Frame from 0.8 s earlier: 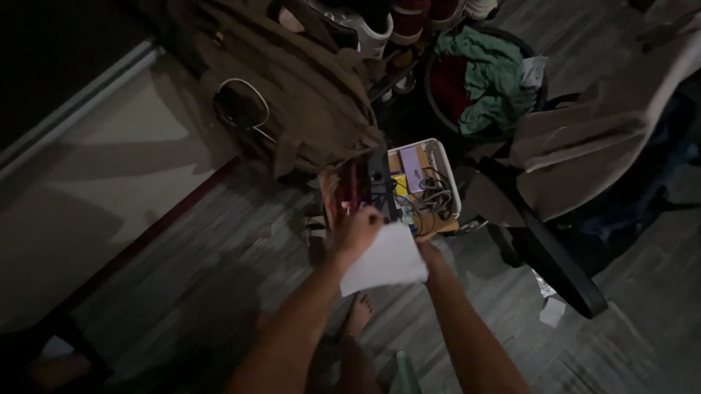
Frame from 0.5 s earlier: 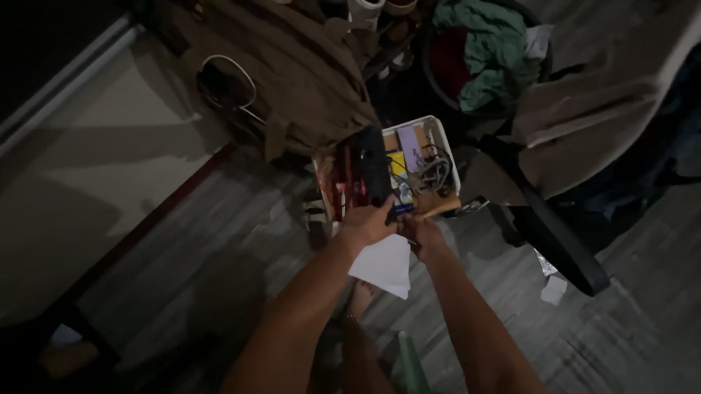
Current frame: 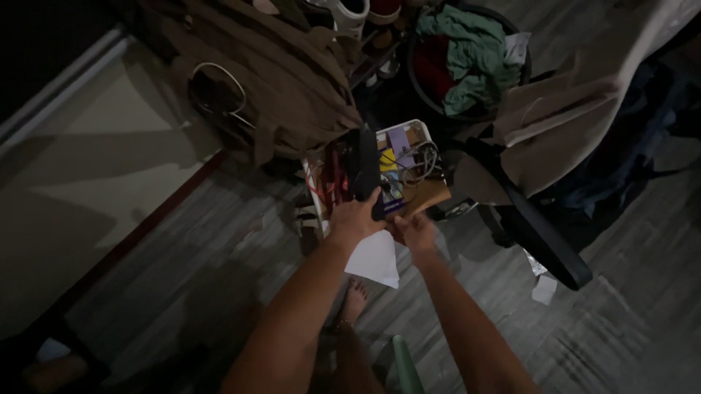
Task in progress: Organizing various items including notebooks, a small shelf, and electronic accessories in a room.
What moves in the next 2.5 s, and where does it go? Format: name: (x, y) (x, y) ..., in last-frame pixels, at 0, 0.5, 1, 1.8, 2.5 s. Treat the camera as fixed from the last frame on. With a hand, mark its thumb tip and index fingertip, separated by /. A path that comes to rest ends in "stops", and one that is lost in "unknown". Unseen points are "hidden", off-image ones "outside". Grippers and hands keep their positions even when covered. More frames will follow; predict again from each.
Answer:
white sheets of paper: (372, 257) (373, 252) (375, 250) (376, 250) (321, 237)
large brown envelope: (423, 198) (418, 206) (415, 235) (472, 242) (467, 196)
left hand: (385, 228)/(377, 186) (384, 225)/(380, 185) (381, 218)/(376, 187) (385, 220)/(377, 184) (353, 202)/(358, 176)
right hand: (398, 217)/(401, 222) (406, 223)/(409, 228) (447, 232)/(446, 238) (543, 228)/(538, 244) (556, 183)/(544, 154)

